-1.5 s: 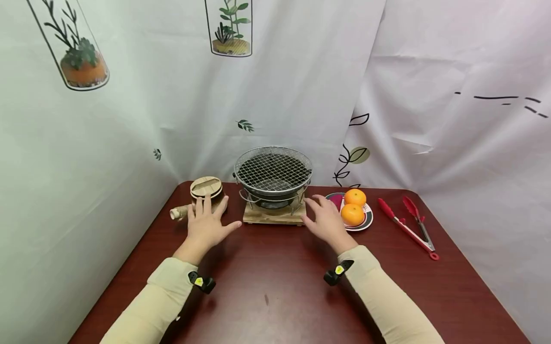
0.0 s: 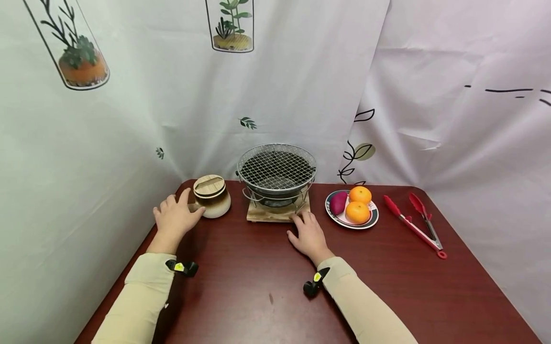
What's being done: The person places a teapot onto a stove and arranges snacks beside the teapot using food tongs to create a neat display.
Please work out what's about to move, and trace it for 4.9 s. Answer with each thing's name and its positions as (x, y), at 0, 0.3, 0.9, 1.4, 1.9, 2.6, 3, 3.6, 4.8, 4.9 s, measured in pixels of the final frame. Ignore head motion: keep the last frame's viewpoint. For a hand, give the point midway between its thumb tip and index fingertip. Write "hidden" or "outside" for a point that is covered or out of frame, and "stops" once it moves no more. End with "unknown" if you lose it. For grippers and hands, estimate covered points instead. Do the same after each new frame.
ceramic teapot with wooden lid and handle: (212, 196) (212, 196) (212, 196) (212, 196) (212, 196) (212, 197) (213, 196) (211, 192) (207, 170) (208, 168)
left hand: (189, 199) (184, 200) (184, 205) (187, 206) (187, 209) (190, 209) (190, 209) (187, 205) (182, 180) (183, 178)

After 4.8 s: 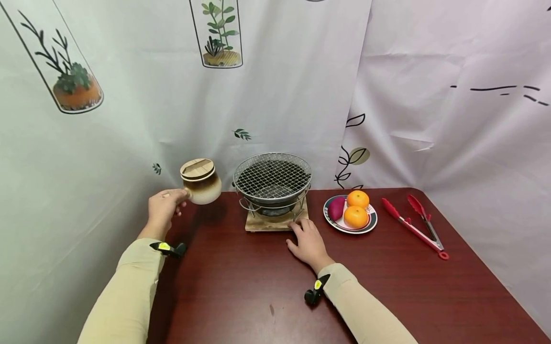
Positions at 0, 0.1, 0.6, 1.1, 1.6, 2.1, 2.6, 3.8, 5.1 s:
ceramic teapot with wooden lid and handle: (201, 182) (201, 179) (201, 170) (206, 161) (216, 155) (229, 151) (242, 149) (263, 149) (266, 148)
left hand: (179, 193) (179, 191) (180, 181) (184, 171) (195, 164) (209, 159) (224, 155) (245, 155) (243, 152)

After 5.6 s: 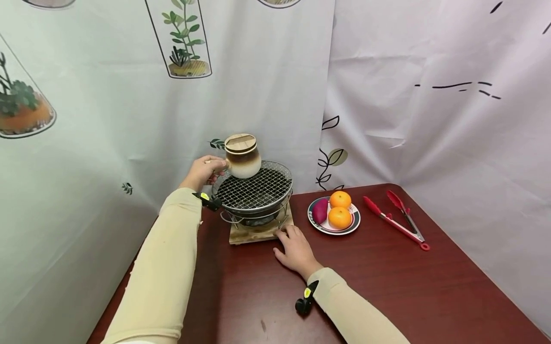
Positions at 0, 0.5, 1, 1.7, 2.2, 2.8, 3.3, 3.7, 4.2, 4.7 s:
left hand: (219, 162) (207, 149) (205, 154) (212, 189) (223, 217) (229, 234) (245, 239) (256, 243) stops

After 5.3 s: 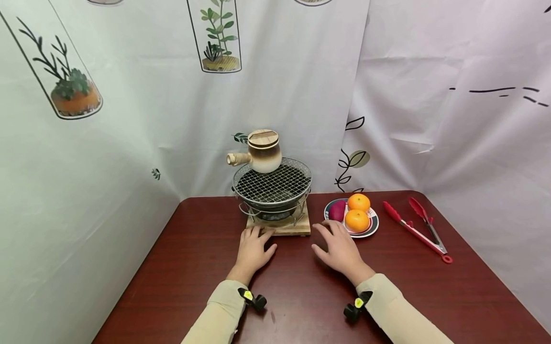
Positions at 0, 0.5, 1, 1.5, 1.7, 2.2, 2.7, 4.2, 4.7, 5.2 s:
red and steel food tongs: (422, 231) (422, 231) (422, 231) (422, 231) (422, 231) (422, 231) (413, 223) (410, 215) (408, 215) (410, 211)
right hand: (310, 238) (337, 236) (366, 233) (393, 231) (399, 231) (419, 229) (424, 232) (421, 227) (420, 229) (423, 221)

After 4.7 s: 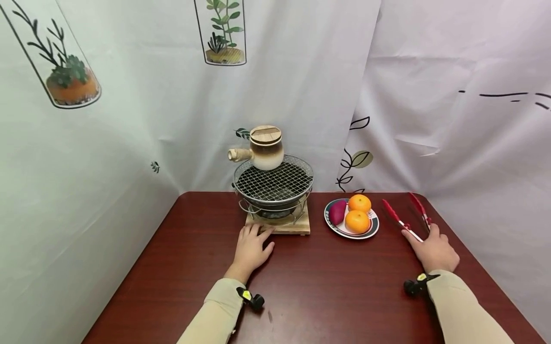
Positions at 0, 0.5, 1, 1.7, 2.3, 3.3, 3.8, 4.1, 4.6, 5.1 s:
red and steel food tongs: (415, 222) (417, 217) (407, 220) (397, 236) (392, 240) (392, 239) (394, 232) (394, 225) (391, 214) (387, 201)
orange: (357, 222) (357, 222) (357, 222) (357, 222) (357, 222) (360, 220) (361, 212) (359, 207) (355, 195) (352, 183)
right hand: (421, 233) (424, 225) (419, 228) (407, 244) (401, 247) (401, 246) (403, 238) (402, 233) (399, 219) (396, 206)

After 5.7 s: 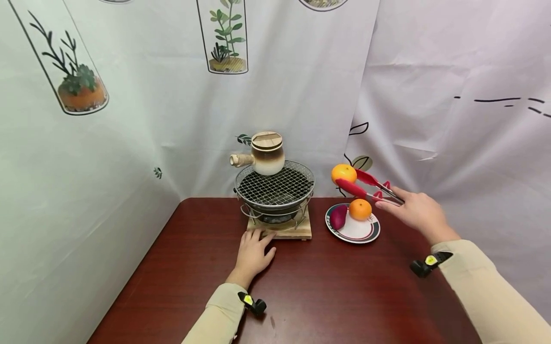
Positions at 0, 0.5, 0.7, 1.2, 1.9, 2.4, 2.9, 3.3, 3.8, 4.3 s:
red and steel food tongs: (376, 188) (367, 184) (364, 181) (349, 174) (335, 173) (328, 174) (325, 174) (324, 174) (327, 175) (345, 173)
orange: (343, 175) (336, 170) (333, 167) (321, 160) (307, 163) (301, 166) stops
right hand: (385, 195) (372, 189) (369, 187) (354, 179) (338, 177) (331, 178) (329, 178) (328, 180) (331, 180) (351, 180)

